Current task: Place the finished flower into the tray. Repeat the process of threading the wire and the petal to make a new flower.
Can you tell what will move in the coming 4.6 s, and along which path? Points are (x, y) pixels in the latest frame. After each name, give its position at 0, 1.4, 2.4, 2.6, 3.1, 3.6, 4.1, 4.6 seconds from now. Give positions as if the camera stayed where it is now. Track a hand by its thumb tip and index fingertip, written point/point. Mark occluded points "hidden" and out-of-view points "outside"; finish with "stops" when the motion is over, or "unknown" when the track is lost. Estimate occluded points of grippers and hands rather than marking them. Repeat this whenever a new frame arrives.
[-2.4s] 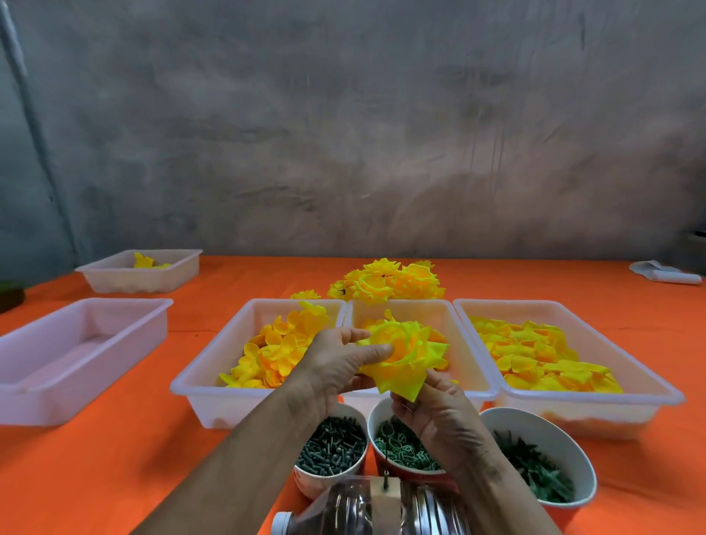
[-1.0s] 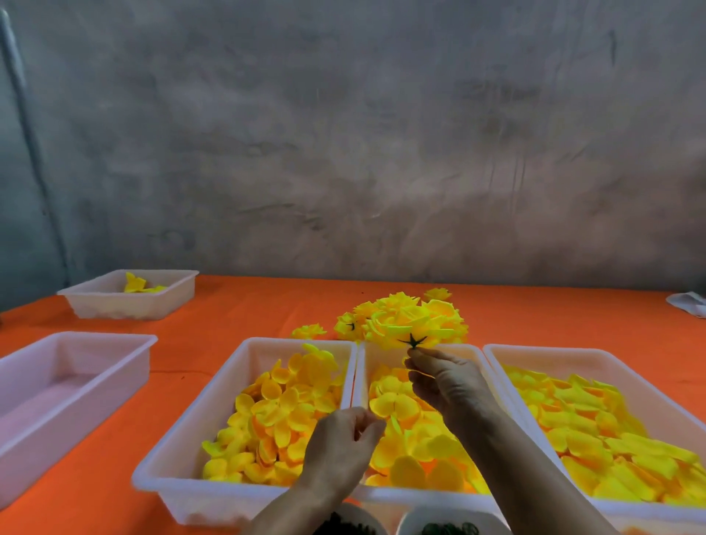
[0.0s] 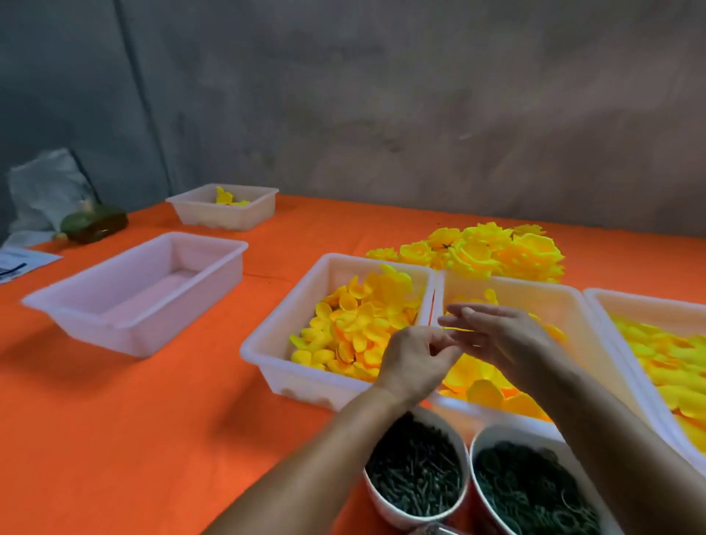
left hand: (457, 350)/(459, 360) (443, 344)/(442, 351) (416, 414)/(421, 412) (411, 433)/(422, 421) (416, 443)/(423, 415) (411, 442)/(413, 428) (409, 453)/(417, 431) (409, 435)/(422, 419)
right hand: (458, 312)/(444, 309) (470, 353)/(457, 358) (472, 362)/(460, 355) (471, 373)/(458, 371) (486, 386)/(471, 379) stops

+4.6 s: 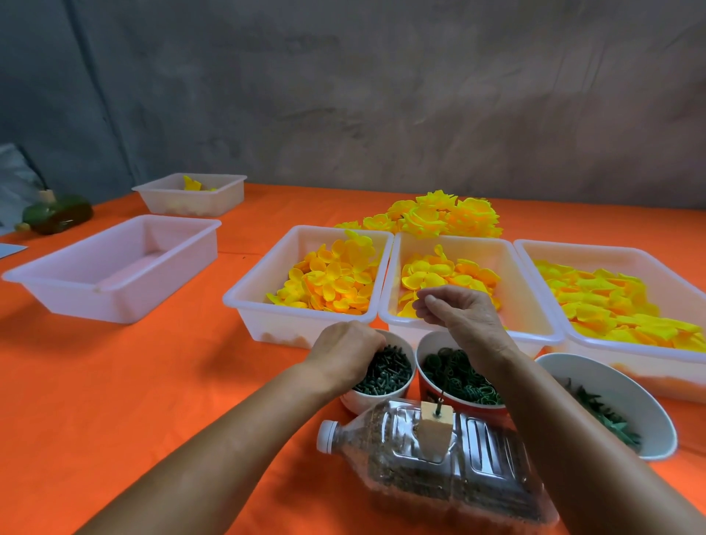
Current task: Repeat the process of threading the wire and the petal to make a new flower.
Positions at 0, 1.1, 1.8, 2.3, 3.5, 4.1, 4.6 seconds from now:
small green plastic stem pin: hidden hidden (370, 328) (394, 316) (475, 315) (482, 331) (468, 335)
left hand: (370, 348)/(381, 338) (377, 342)/(372, 339) (370, 327)/(373, 319) (394, 317)/(397, 304) (448, 351)/(468, 354) (464, 358)/(464, 360) (465, 360)/(460, 362)
right hand: (427, 297)/(415, 294) (426, 296)/(416, 294) (424, 299)/(415, 296) (396, 322)/(395, 319) (474, 329)/(466, 319) (474, 338)/(475, 336) (470, 351)/(457, 344)

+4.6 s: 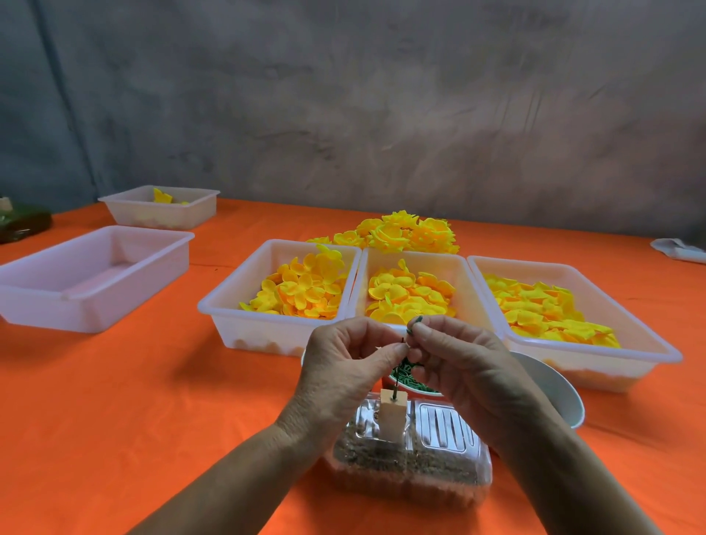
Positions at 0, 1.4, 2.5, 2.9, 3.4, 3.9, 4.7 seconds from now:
left hand: (413, 346)/(409, 347) (411, 339)/(406, 341) (407, 342)/(406, 341) (413, 342)/(410, 337) (406, 335)/(406, 328) (407, 339)/(407, 331) (404, 339)/(403, 335)
right hand: (414, 335)/(406, 332) (397, 330)/(393, 341) (397, 334)/(398, 345) (399, 329)/(400, 344) (401, 336)/(399, 340) (401, 335)/(401, 342) (401, 328)/(398, 339)

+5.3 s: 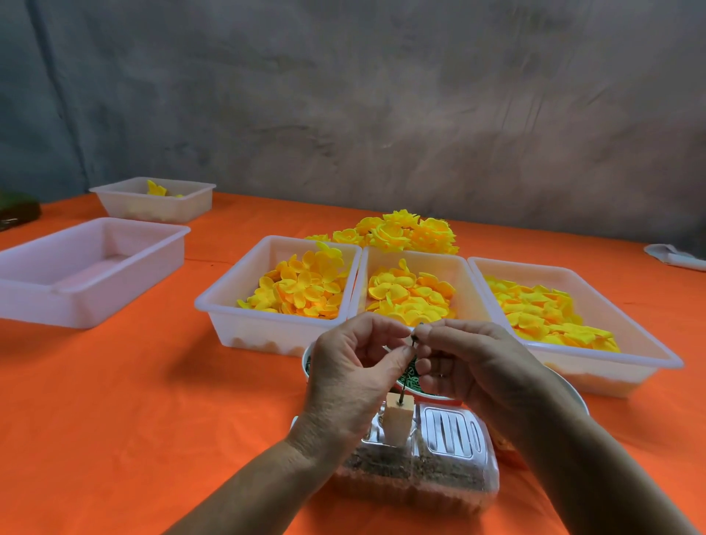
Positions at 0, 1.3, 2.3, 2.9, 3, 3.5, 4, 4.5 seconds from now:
left hand: (416, 347)/(412, 334) (417, 337)/(412, 343) (418, 329)/(413, 332) (421, 322)/(416, 329) (421, 322)/(416, 328) (422, 331)/(419, 328) (422, 334)/(423, 322) (411, 336)/(419, 327)
right hand: (409, 337)/(408, 344) (415, 335)/(403, 343) (411, 357)/(400, 351) (408, 352)/(403, 354) stops

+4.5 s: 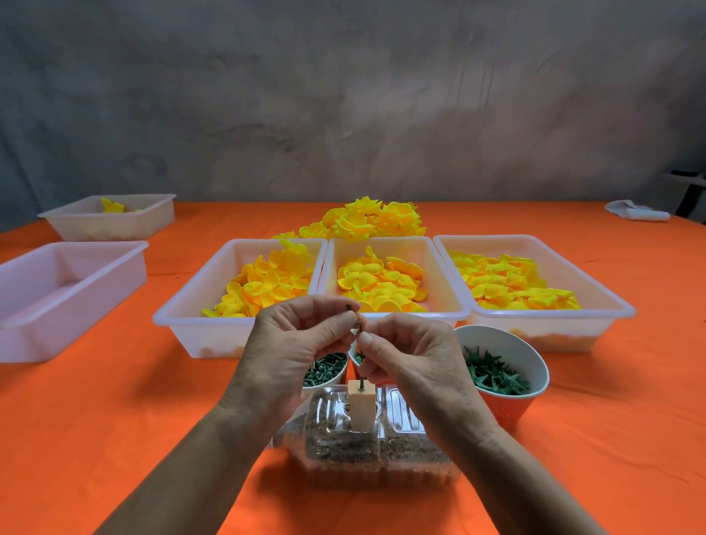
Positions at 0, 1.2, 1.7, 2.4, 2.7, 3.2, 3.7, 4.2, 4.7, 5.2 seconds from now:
small green plastic stem pin: (357, 323) (362, 304) (372, 316) (367, 321) (364, 322) (365, 324) (364, 321) (363, 326) (362, 357) (361, 372)
left hand: (356, 322)/(364, 312) (376, 307)/(369, 295) (376, 329)/(363, 330) (369, 326)/(364, 328) (370, 326)/(364, 328) (372, 328)/(365, 325) (376, 326)/(367, 326) (373, 330)/(366, 327) (358, 354)/(361, 353) (360, 363)/(361, 363)
right hand: (354, 335)/(349, 341) (360, 311)/(360, 310) (374, 309)/(368, 312) (365, 313)/(356, 317) (361, 313)/(355, 318) (351, 318)/(344, 319) (353, 322)/(347, 325) (352, 326)/(348, 332) (353, 358)/(343, 352) (353, 378)/(350, 372)

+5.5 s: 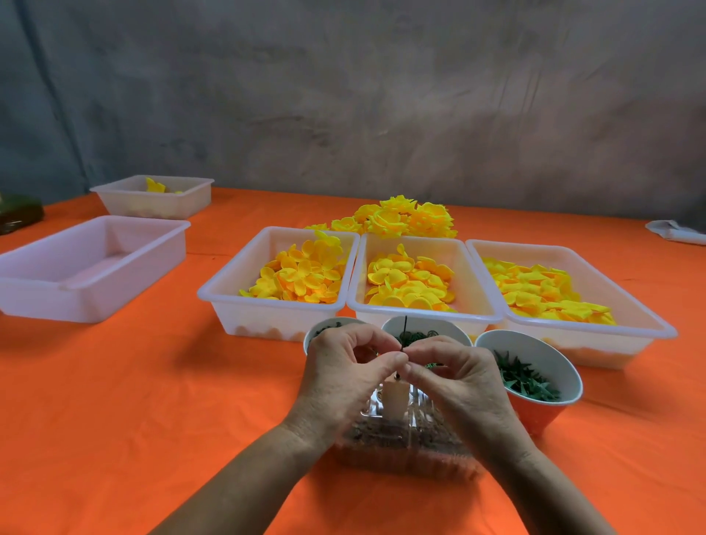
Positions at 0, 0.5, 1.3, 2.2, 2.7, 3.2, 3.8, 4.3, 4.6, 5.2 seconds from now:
yellow fabric petal piece: hidden hidden hidden hidden hidden hidden hidden (318, 251) (321, 256) (330, 269)
left hand: (406, 356)/(405, 357) (407, 350)/(403, 356) (269, 267)/(276, 265) (280, 279)/(287, 274) (300, 262)/(303, 256) (307, 276)/(317, 259) (315, 280)/(310, 280) (319, 258)/(315, 260) (319, 270)/(323, 263) (334, 281)/(329, 279)
right hand: (392, 366)/(392, 363) (395, 364)/(393, 363) (402, 380)/(399, 374) (398, 321)/(392, 312) (380, 285)/(372, 280) (383, 290)/(378, 287) (381, 289)/(377, 285) (379, 291)/(375, 287) (393, 273)/(392, 267) (434, 276)/(432, 274)

